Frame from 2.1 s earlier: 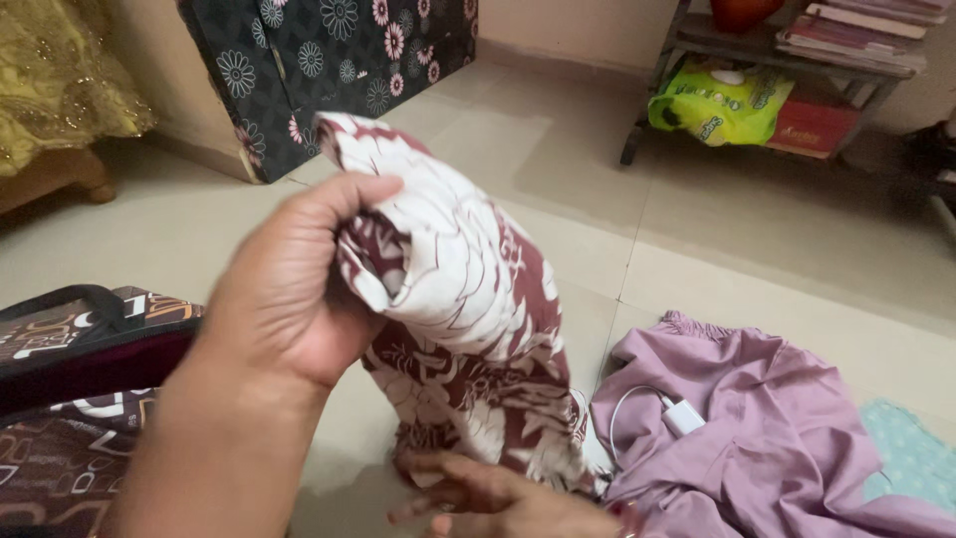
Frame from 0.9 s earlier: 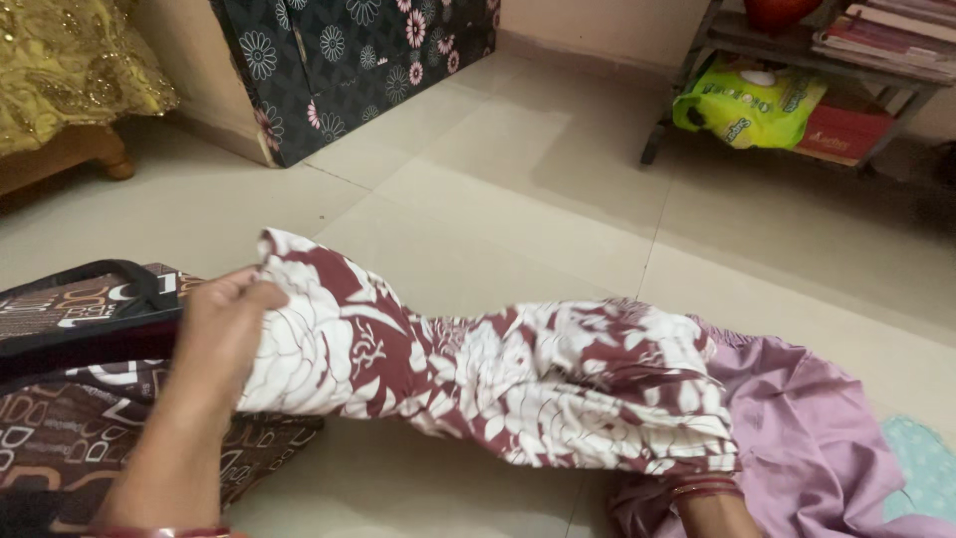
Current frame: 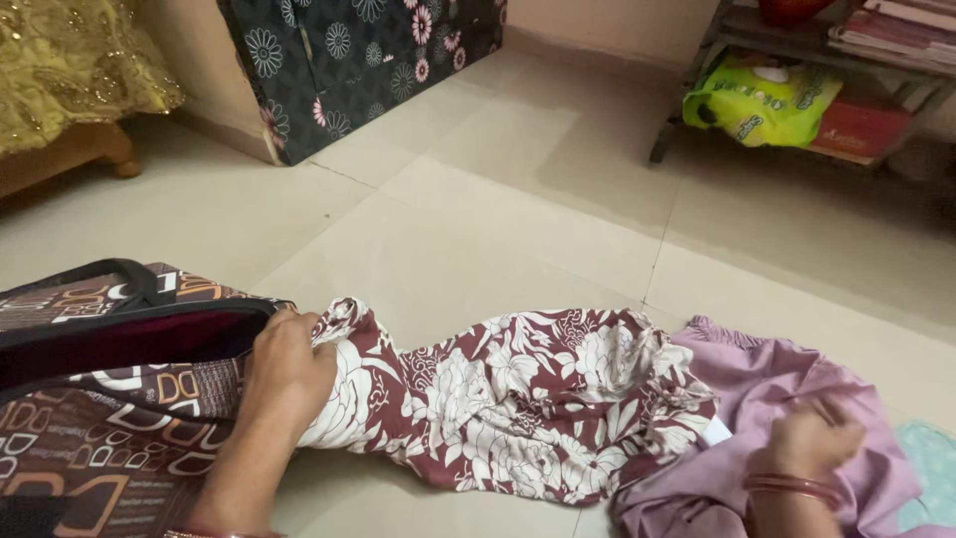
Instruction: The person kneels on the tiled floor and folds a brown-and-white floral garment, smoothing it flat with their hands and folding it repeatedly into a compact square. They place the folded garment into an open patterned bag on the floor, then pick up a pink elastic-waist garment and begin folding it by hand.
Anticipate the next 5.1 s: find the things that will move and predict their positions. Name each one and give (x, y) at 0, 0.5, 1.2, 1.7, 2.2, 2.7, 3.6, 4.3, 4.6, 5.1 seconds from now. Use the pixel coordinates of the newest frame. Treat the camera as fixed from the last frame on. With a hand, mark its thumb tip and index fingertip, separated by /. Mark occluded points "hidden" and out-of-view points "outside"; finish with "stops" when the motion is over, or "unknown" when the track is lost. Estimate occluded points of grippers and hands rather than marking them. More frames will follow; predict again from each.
brown-and-white floral garment: (508, 407) (494, 402) (486, 406) (480, 400) (485, 414) (488, 419) (534, 412) stops
left hand: (328, 341)/(318, 320) (286, 341)/(280, 315) (282, 366)/(281, 352) (280, 355)/(260, 342) (270, 345)/(252, 340) (271, 351)/(251, 341) (334, 366)/(316, 344) (475, 484)/(479, 458) (474, 456)/(472, 450) (477, 435)/(473, 420)
right hand: (812, 401)/(826, 386) (506, 485)/(517, 425) (569, 426)/(576, 425) (559, 406)/(550, 382) (572, 449)/(563, 441) (606, 456)/(611, 414) (700, 424)/(705, 423) (540, 479)/(534, 469) (548, 470)/(549, 459) (565, 441)/(574, 432)

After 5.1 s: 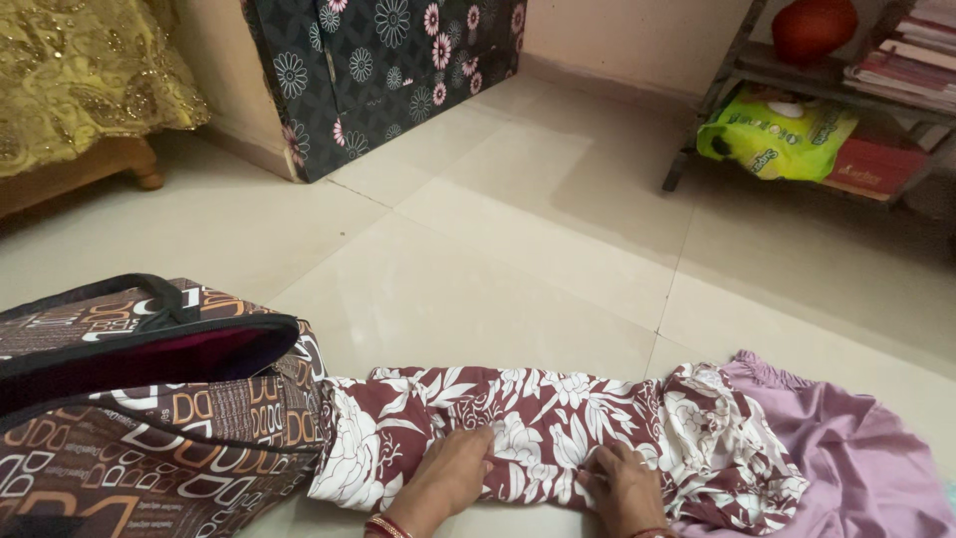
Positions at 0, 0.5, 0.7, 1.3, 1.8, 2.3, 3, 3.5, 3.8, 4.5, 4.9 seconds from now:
brown-and-white floral garment: (550, 438) (574, 437) (573, 437) (570, 447) (564, 450) (567, 448) (566, 450) (564, 450) (563, 446) (557, 446) (537, 447)
left hand: (490, 467)/(485, 450) (499, 480)/(485, 414) (490, 486)/(481, 424) (450, 479)/(456, 419) (441, 491)/(427, 426) (433, 470)/(416, 427) (431, 480)/(402, 427) (385, 415)/(318, 409) (394, 418)/(327, 406) (490, 478)/(466, 415) (451, 483)/(435, 413)
right hand: (578, 474)/(587, 466) (642, 485)/(649, 472) (601, 463)/(603, 418) (482, 494)/(486, 466) (475, 476)/(488, 445) (445, 497)/(458, 442) (469, 491)/(484, 439) (463, 493)/(482, 440) (460, 489)/(479, 436) (513, 468)/(544, 415) (508, 477)/(541, 429)

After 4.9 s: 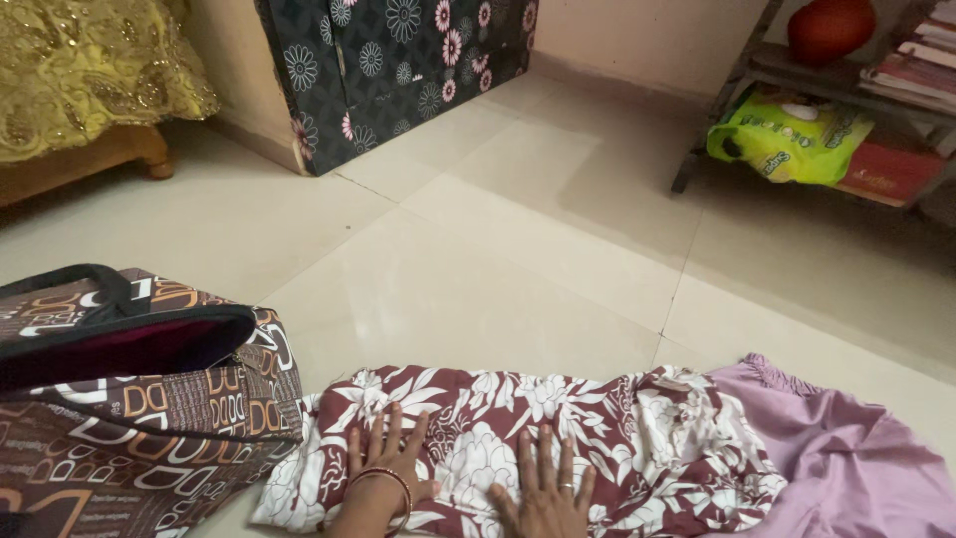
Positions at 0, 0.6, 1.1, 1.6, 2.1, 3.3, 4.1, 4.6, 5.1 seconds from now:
brown-and-white floral garment: (523, 451) (528, 450) (518, 460) (520, 464) (520, 464) (509, 460) (444, 459) stops
left hand: (433, 486)/(420, 413) (494, 491)/(481, 424) stops
right hand: (492, 481)/(529, 433) (598, 451)/(630, 417) (678, 430)/(707, 427) (754, 448)/(757, 446) (603, 439)/(636, 407) (695, 448)/(733, 451) (507, 454)/(509, 432) (500, 492)/(519, 436) (508, 492)/(519, 437)

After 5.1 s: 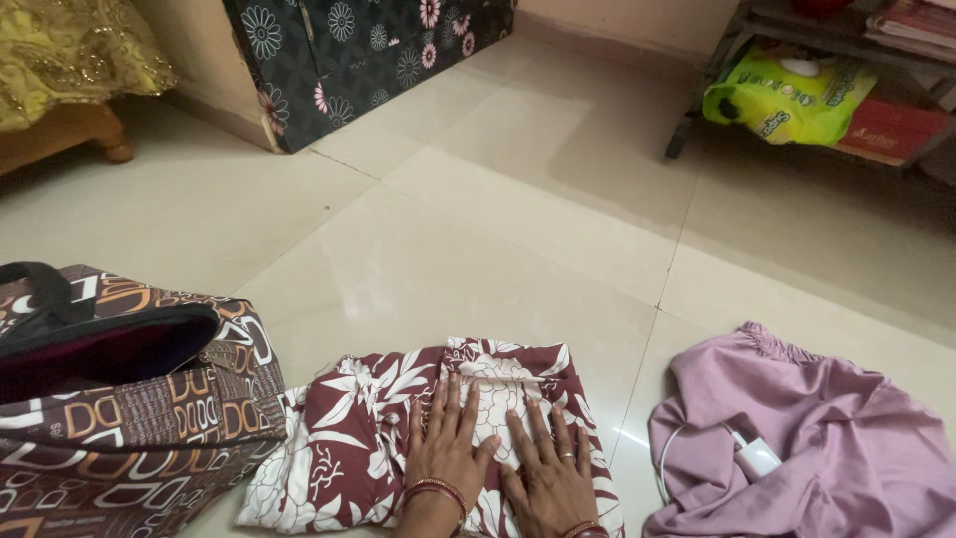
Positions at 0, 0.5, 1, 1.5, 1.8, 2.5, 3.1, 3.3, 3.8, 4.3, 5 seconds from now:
brown-and-white floral garment: (441, 441) (435, 439) (450, 434) (466, 446) (460, 445) (464, 450) (474, 443) (479, 440) (496, 444) (515, 444) (496, 446)
left hand: (498, 434)/(472, 381) (498, 438)/(474, 383) (519, 459)/(498, 393) (510, 489)/(495, 416) (510, 488)/(494, 414) (494, 469)/(480, 412) (373, 433)/(333, 393) (386, 430)/(304, 419) (379, 422)/(351, 403) (430, 437)/(387, 402) (419, 422)/(386, 394)
right hand: (505, 468)/(514, 412) (532, 447)/(549, 402) (555, 448)/(574, 406) (505, 462)/(516, 411) (504, 466)/(514, 414) (504, 470)/(515, 413) (524, 468)/(536, 416) (525, 469)/(537, 417) (522, 469)/(536, 417) (524, 468)/(539, 416) (481, 458)/(498, 399)

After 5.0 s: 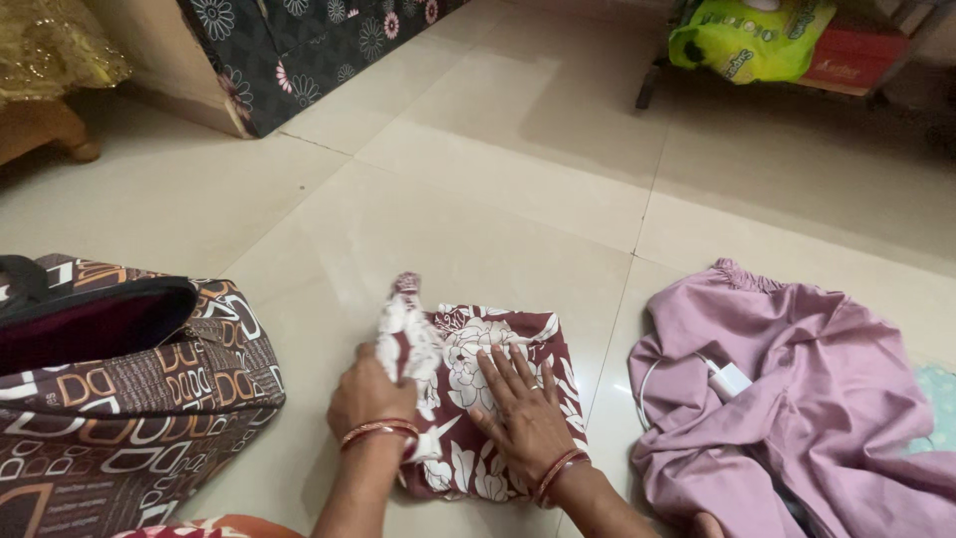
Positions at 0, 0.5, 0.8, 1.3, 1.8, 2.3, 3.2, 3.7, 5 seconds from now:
brown-and-white floral garment: (485, 396) (497, 394) (500, 391) (509, 395) (488, 405) (493, 404) (517, 397) (518, 400) (516, 407)
left hand: (408, 380)/(374, 357) (498, 391)/(470, 351) (479, 356)/(461, 327) (510, 438)/(491, 357) (503, 407)/(475, 349) (489, 434)/(510, 406) (488, 457)/(471, 370) (473, 400)/(414, 392) (483, 406)/(418, 404)
right hand: (472, 408)/(484, 352) (515, 355)/(500, 351) (514, 371)/(515, 351) (526, 394)/(544, 342) (518, 374)/(550, 333) (499, 396)/(495, 359) (486, 410)/(484, 358) (470, 501)/(484, 375) (475, 453)/(503, 356)

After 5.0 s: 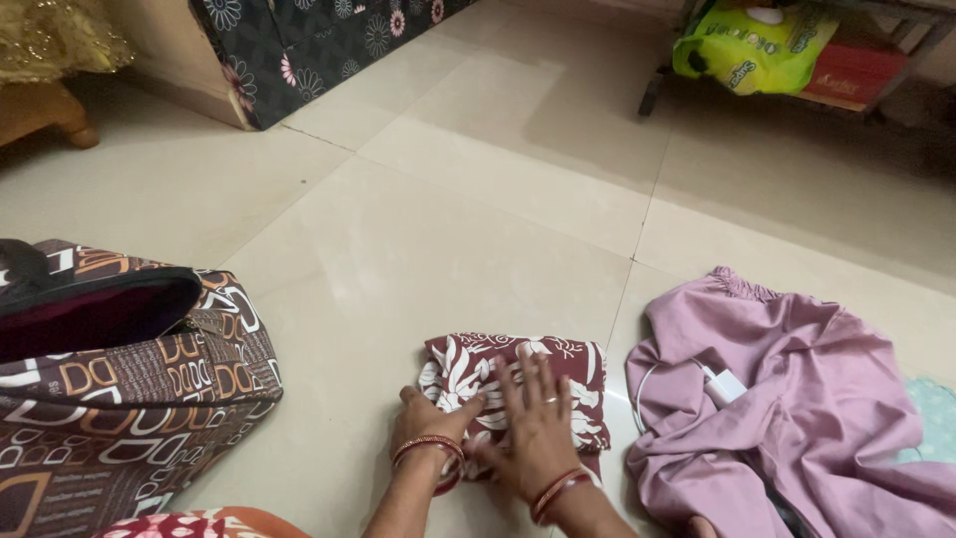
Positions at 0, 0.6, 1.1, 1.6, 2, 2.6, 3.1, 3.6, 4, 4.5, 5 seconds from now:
brown-and-white floral garment: (515, 403) (511, 411) (509, 409) (510, 410) (505, 395) (518, 371) (529, 368) (505, 390) (504, 393) (480, 356) (424, 334)
left hand: (482, 402)/(417, 398) (461, 408)/(415, 393) (475, 406)/(418, 353) (478, 494)/(482, 391) (473, 415)/(484, 375) (480, 397)/(480, 352) (524, 434)/(502, 360) (491, 397)/(454, 371) (477, 404)/(435, 356) (443, 371)/(430, 305) (377, 347)/(350, 273)
right hand: (473, 448)/(504, 353) (514, 403)/(542, 353) (527, 403)/(575, 353) (527, 472)/(499, 386) (530, 434)/(504, 377) (538, 397)/(525, 348) (564, 394)/(539, 337) (511, 404)/(516, 370) (534, 396)/(553, 354) (520, 360)/(530, 314) (475, 335)/(488, 270)

